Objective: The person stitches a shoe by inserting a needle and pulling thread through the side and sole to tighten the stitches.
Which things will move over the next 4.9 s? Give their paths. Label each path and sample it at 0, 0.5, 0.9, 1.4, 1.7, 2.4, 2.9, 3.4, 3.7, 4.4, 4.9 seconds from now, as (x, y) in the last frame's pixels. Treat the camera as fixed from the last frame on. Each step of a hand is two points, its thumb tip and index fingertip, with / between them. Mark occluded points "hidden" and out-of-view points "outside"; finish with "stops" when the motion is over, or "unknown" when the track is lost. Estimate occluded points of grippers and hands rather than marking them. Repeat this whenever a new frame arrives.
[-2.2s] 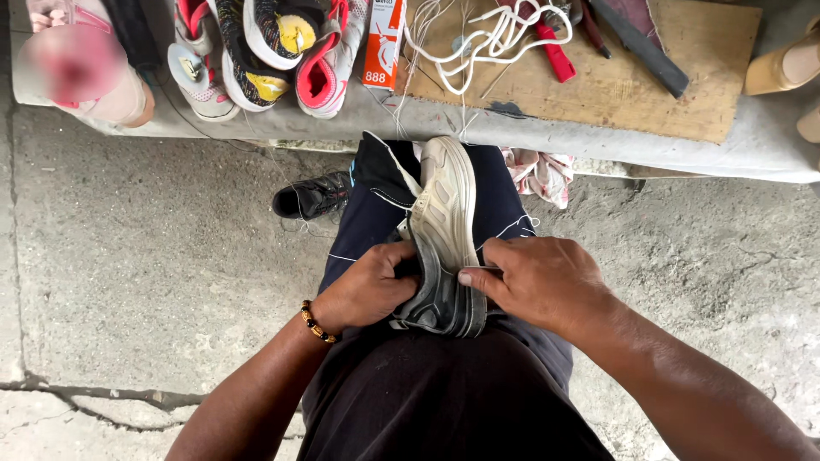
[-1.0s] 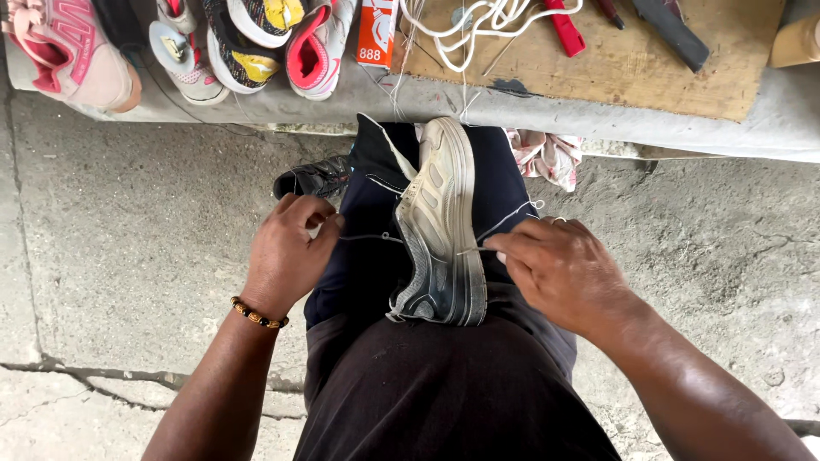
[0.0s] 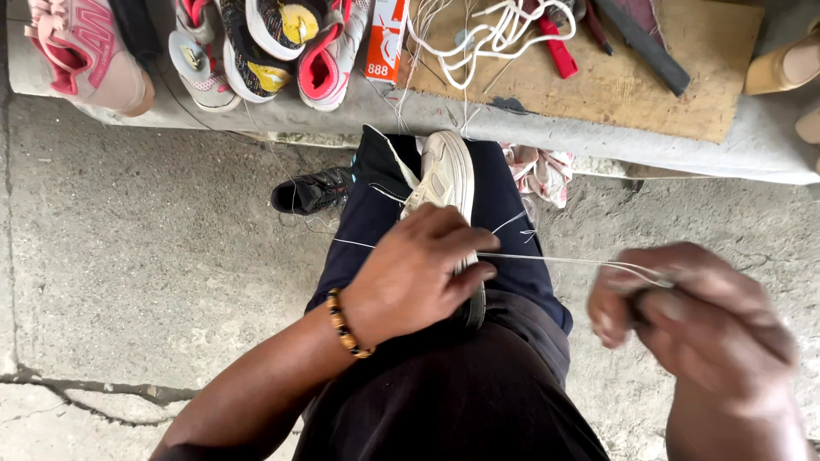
white and grey sneaker: (443, 202) (440, 128) (440, 128) (440, 128) (444, 229) (443, 229) (443, 228) (439, 226) (437, 228) (440, 230) (452, 233)
stitching awl: (647, 297) (648, 277) (649, 260) (643, 251) (558, 224) (572, 222) (543, 241) (490, 260) (486, 262) (542, 241) (513, 271)
white stitching thread: (551, 259) (581, 180) (738, 187) (533, 236) (510, 226) (512, 239) (505, 254) (493, 254) (509, 247) stops
left hand: (488, 267)/(480, 255) (564, 198)/(572, 184) (533, 235)/(522, 238) (385, 190)/(392, 183) (397, 260)/(417, 249) (408, 268)/(425, 252) (392, 262)/(384, 272) (409, 271)/(412, 258) (389, 240)/(364, 251) (431, 271)/(429, 280) (445, 268)/(444, 261)
right hand: (664, 304)/(612, 278) (500, 264)/(498, 265) (695, 232)/(689, 176) (650, 229)/(628, 221) (545, 221)/(539, 185) (556, 230)/(555, 200) (535, 243)/(520, 250) (458, 279)/(489, 258) (452, 277)/(487, 278) (537, 263)/(525, 247) (526, 295)/(511, 270)

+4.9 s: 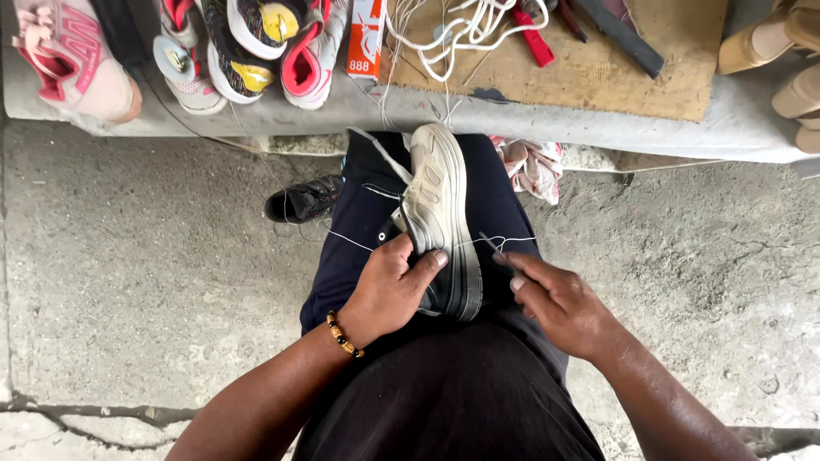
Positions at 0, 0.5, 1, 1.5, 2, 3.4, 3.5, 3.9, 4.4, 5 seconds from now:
stitching awl: (502, 256) (484, 276) (482, 267) (483, 264) (470, 261) (484, 257) (486, 255) (536, 261) (483, 254) (487, 257)
white stitching thread: (497, 239) (497, 239) (497, 239) (497, 239) (497, 239) (514, 228) (511, 229) (496, 256) (494, 233) (493, 235)
left hand: (434, 257)/(434, 252) (439, 265)/(446, 255) (431, 275)/(436, 267) (432, 276)/(437, 273) (439, 277)/(445, 276) (422, 264)/(441, 258) (419, 266)/(437, 261) (428, 263)/(438, 247) (304, 210)/(293, 214) (397, 247)/(401, 235)
right hand: (516, 279)/(501, 256) (499, 296)/(478, 262) (507, 286)/(484, 260) (515, 282)/(489, 263) (505, 263)/(480, 258) (473, 264)/(493, 263) (468, 264)/(512, 266) (554, 274)/(535, 303) (495, 262)/(482, 252) (503, 258)/(493, 254)

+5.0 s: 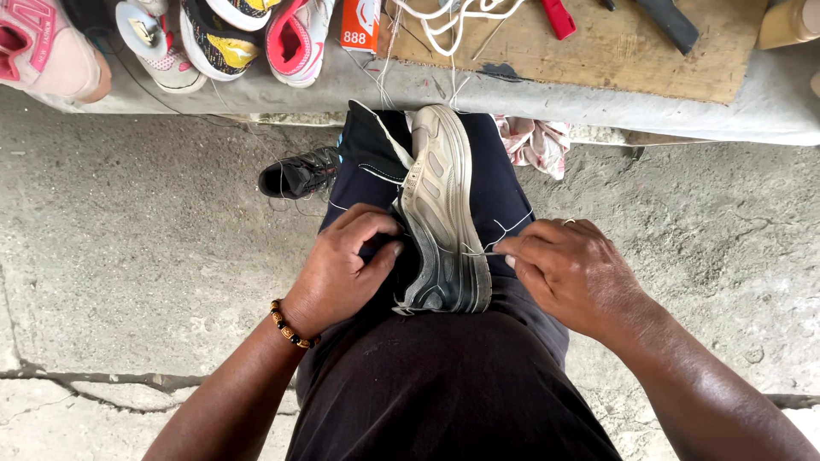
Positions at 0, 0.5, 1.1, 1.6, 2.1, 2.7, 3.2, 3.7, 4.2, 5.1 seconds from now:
white and grey sneaker: (441, 210) (439, 210) (442, 210) (441, 212) (442, 211) (442, 210) (443, 210) (442, 212) (444, 213) (456, 219)
stitching awl: (492, 254) (666, 245) (526, 240) (514, 247) (501, 253) (524, 239) (490, 269) (488, 274) (480, 272) (498, 256)
white stitching thread: (500, 232) (547, 214) (500, 239) (534, 226) (528, 233) (489, 247) (503, 230) (503, 230) (503, 230) (405, 244)
left hand: (398, 244)/(402, 231) (416, 268)/(413, 264) (414, 254)/(416, 256) (421, 270)/(428, 262) (427, 263)/(418, 257) (395, 235)/(372, 245) (444, 279)/(417, 287) (442, 280)/(401, 283) (447, 289)/(434, 296) (386, 253)/(392, 241)
right hand: (509, 255)/(498, 249) (684, 214)/(660, 213) (526, 241)/(506, 213) (661, 201)/(658, 199) (486, 261)/(496, 278) (513, 250)/(506, 247) (517, 304)/(495, 263) (523, 303)/(493, 270) (520, 287)/(487, 271) (520, 269)/(503, 255)

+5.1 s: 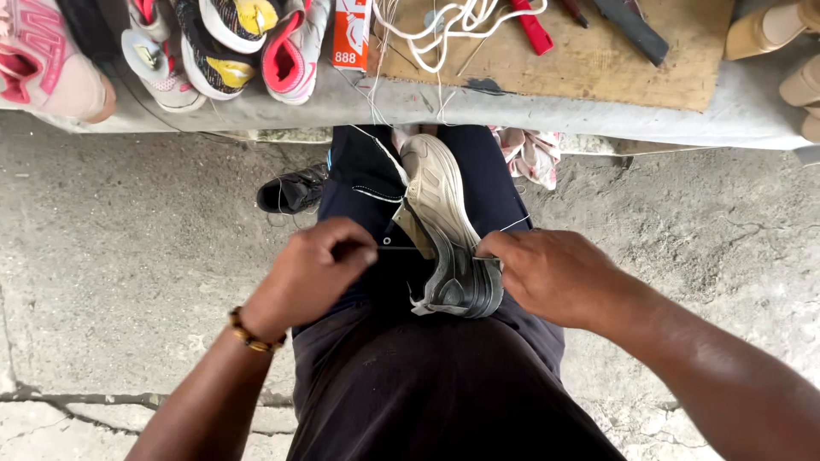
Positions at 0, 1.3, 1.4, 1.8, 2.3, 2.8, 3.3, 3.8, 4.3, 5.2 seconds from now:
white and grey sneaker: (443, 224) (442, 221) (443, 222) (442, 223) (442, 223) (429, 195) (452, 243) (452, 243) (440, 223) (440, 223)
stitching awl: (486, 259) (509, 257) (505, 259) (492, 244) (501, 255) (710, 321) (571, 224) hidden hidden (497, 257)
white stitching thread: (395, 248) (491, 255) (494, 240) (488, 237) (498, 238) (575, 260) (517, 224) (575, 188) (548, 210) (503, 233)
left hand: (376, 258)/(382, 247) (422, 261)/(425, 258) (383, 249)/(393, 240) (344, 230)/(347, 203) (401, 254)/(411, 230) (522, 264)/(511, 259) (520, 218)/(534, 179) (555, 208)/(566, 181) (410, 261)/(419, 260) (394, 232)/(367, 254)
right hand: (507, 270)/(490, 258) (479, 296)/(504, 281) (471, 294)/(500, 279) (507, 254)/(497, 243) (522, 261)/(510, 256) (695, 319)/(643, 275) (542, 254)/(534, 250) (548, 242)/(536, 249) (641, 193)/(629, 184) (486, 260)/(504, 273)

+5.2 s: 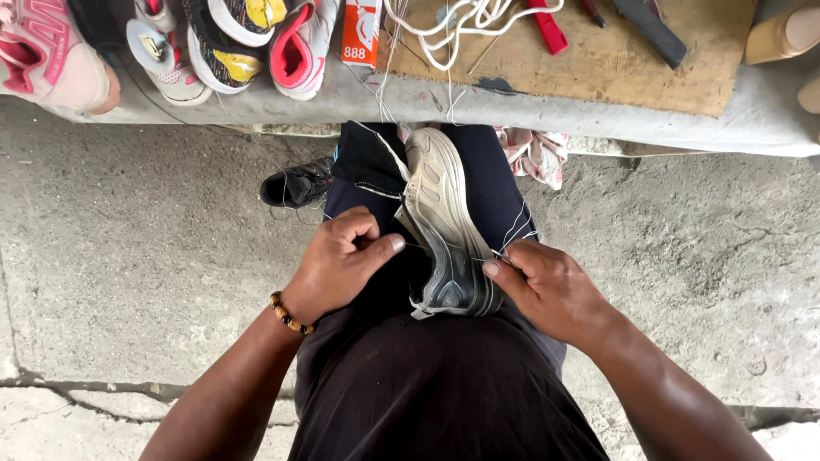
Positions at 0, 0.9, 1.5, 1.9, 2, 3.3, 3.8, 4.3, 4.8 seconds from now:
stitching awl: (502, 257) (505, 275) (498, 275) (490, 274) (483, 277) (502, 264) (607, 245) (493, 246) (499, 259)
white stitching thread: (510, 234) (519, 237) (519, 237) (519, 237) (519, 237) (527, 231) (532, 253) (481, 246) (515, 239)
left hand: (398, 230)/(370, 253) (449, 276)/(422, 285) (448, 278)/(422, 285) (450, 289)/(457, 290) (448, 291)/(446, 298) (443, 266)/(458, 266) (431, 260)/(422, 266) (308, 198)/(296, 199) (410, 255)/(423, 245)
right hand: (491, 261)/(508, 273) (536, 303)/(511, 270) (529, 302)/(501, 269) (532, 293)/(497, 274) (521, 291)/(493, 279) (490, 272)/(521, 266) (610, 260)/(588, 292) (514, 253)/(500, 243) (526, 263)/(511, 259)

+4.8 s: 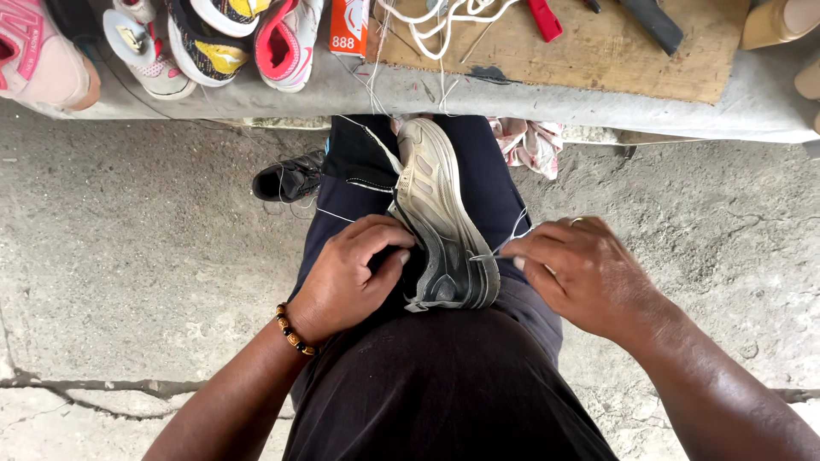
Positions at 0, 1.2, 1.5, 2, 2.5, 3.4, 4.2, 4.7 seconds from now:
stitching awl: (495, 255) (592, 258) (614, 254) (508, 243) (528, 265) (555, 228) (502, 280) (491, 280)
white stitching thread: (510, 236) (595, 216) (531, 244) (495, 234) (506, 259) (494, 266) stops
left hand: (405, 252)/(418, 242) (564, 240)/(562, 235) (465, 191)/(471, 169) (416, 267)/(421, 260) (414, 258)/(424, 255) (456, 290)/(440, 289) (445, 290)/(446, 290) (450, 302)/(432, 301)
right hand: (522, 259)/(506, 255) (590, 240)/(594, 209) (629, 224)/(602, 222) (511, 243)/(497, 213) (526, 278)/(514, 255) (535, 242)/(518, 239) (535, 309)/(510, 278) (527, 299)/(501, 279)

